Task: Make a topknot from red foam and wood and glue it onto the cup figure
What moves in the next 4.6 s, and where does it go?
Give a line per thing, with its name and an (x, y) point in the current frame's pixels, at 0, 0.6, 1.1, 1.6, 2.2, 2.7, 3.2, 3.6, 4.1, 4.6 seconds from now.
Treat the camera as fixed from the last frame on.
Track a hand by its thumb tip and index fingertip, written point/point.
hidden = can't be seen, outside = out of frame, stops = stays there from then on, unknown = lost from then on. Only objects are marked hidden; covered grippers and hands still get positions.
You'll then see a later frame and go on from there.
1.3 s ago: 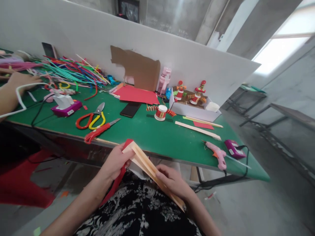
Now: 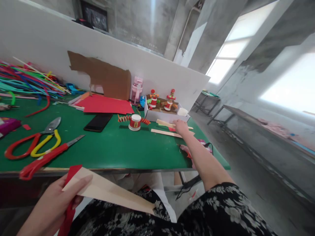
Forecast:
red foam strip: (69, 211) (68, 213) (90, 210) (80, 221) (86, 221) (72, 215) (57, 209) (65, 210) (83, 207) (90, 213)
thin tan wood strip: (114, 193) (114, 191) (119, 179) (147, 190) (126, 176) (124, 174) (126, 166) (133, 160) (154, 196) (131, 165)
pale wood strip: (168, 133) (176, 132) (173, 130) stops
left hand: (94, 175)/(78, 187) (96, 173)/(80, 185) (116, 167)/(113, 169) (118, 172)/(119, 176) (123, 174)/(123, 180) (126, 173)/(127, 181) (96, 151)/(92, 163) (100, 149)/(96, 159) (122, 159)/(119, 159) (132, 167)/(132, 166)
right hand: (175, 126)/(173, 123) (169, 131)/(165, 129) (113, 184)/(114, 165) (127, 166)/(128, 172) (122, 170)/(125, 177) (121, 171)/(125, 177) (150, 172)/(152, 176) (167, 150)/(167, 154) (136, 154)/(129, 153) (127, 163)/(133, 175)

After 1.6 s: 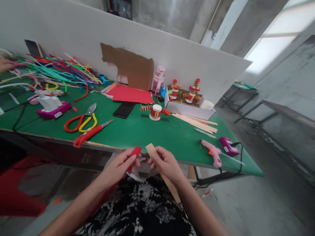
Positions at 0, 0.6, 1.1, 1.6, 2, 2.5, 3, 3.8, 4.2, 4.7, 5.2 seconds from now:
red foam strip: (112, 187) (116, 189) (107, 181) (97, 174) (102, 176) (115, 177) (120, 183) (115, 184) (116, 183) (140, 158) (125, 178)
thin tan wood strip: (166, 177) (148, 160) (145, 158) (148, 152) (153, 147) (170, 178) (151, 148) (162, 164) (151, 153) (148, 149) (144, 150)
left hand: (141, 156)/(141, 160) (146, 158)/(144, 164) (148, 158)/(148, 165) (124, 135)/(120, 144) (127, 134)/(123, 141) (146, 144)/(142, 145) (155, 153)/(153, 153) (146, 148)/(141, 155) (147, 148)/(143, 155) (149, 149)/(144, 157) (155, 157)/(147, 159)
right hand: (149, 152)/(149, 157) (144, 155)/(146, 161) (143, 155)/(146, 162) (169, 162)/(171, 166) (188, 144)/(187, 148) (158, 142)/(151, 141) (149, 150)/(154, 161) (152, 156)/(152, 163) (153, 149)/(151, 149) (147, 148)/(146, 151) (146, 151)/(145, 152)

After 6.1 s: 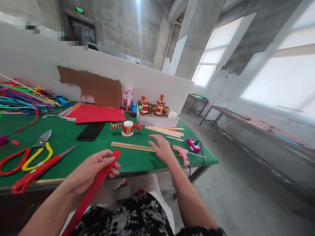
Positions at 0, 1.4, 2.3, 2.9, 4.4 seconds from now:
red foam strip: (93, 190) (127, 182) stops
pink hot glue gun: (182, 153) (171, 156) (163, 153) stops
left hand: (121, 157)/(115, 157) (152, 154)/(146, 155) (149, 158)/(147, 156) stops
right hand: (149, 141)/(147, 137) (175, 157)/(173, 161) (163, 159)/(159, 156) stops

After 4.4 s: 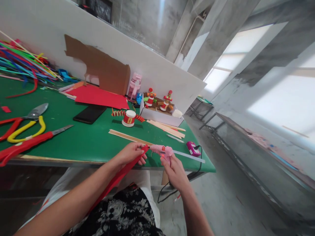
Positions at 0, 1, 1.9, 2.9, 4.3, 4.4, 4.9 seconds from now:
red foam strip: (118, 177) (118, 177) (54, 191) (53, 192) (63, 197) (62, 202) (65, 203)
thin tan wood strip: (131, 138) (131, 138) (131, 138) (138, 153) (112, 159) stops
pink hot glue gun: (164, 152) (169, 153) (181, 154) stops
left hand: (148, 154)/(147, 152) (148, 152)/(146, 151) (91, 145)/(90, 146) (93, 148)/(90, 150) (102, 156)/(103, 159) (106, 159)/(107, 160) (110, 161)/(110, 163)
right hand: (162, 158)/(157, 155) (170, 154)/(164, 158) (130, 128)/(130, 129) (116, 138)/(113, 134) (111, 156)/(113, 163) (109, 157)/(112, 163) (108, 157)/(114, 163)

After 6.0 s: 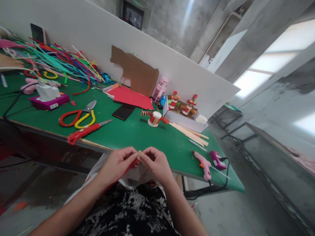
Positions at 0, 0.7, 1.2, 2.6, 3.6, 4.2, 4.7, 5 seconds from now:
red foam strip: (111, 186) (125, 158) (146, 142) (140, 124) (148, 142) (148, 145) (152, 149) (149, 149)
thin tan wood strip: (143, 159) (160, 142) (191, 121) (174, 124) (174, 127) (173, 124) (173, 125) (174, 126)
left hand: (142, 153)/(139, 162) (143, 115)/(141, 120) (162, 108)/(159, 112) (161, 104)/(155, 108) (158, 118)/(155, 121) (159, 118)/(155, 119) (158, 117)/(155, 119) (155, 121)/(157, 122)
right hand: (140, 153)/(142, 159) (137, 148)/(134, 150) (164, 108)/(160, 109) unknown

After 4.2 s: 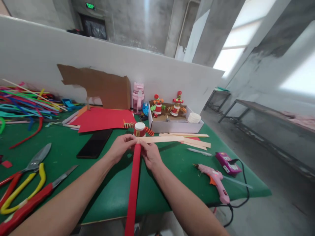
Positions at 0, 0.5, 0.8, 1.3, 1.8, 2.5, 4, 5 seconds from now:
red foam strip: (134, 184) (141, 186) (138, 188) (138, 190) (122, 184) (97, 178) (120, 114) (127, 118)
left hand: (140, 139)/(136, 141) (138, 138)/(137, 140) (137, 144)/(140, 144) (139, 145)/(141, 145) (142, 143)/(138, 143) (141, 142)/(135, 141) (140, 141)/(138, 141) (140, 143)/(138, 142)
right hand: (138, 138)/(138, 138) (140, 138)/(141, 138) (141, 139)/(142, 138) (142, 138)/(144, 139) (141, 139)/(140, 139) (139, 140)/(139, 140) (134, 143)/(136, 146) (139, 140)/(141, 141)

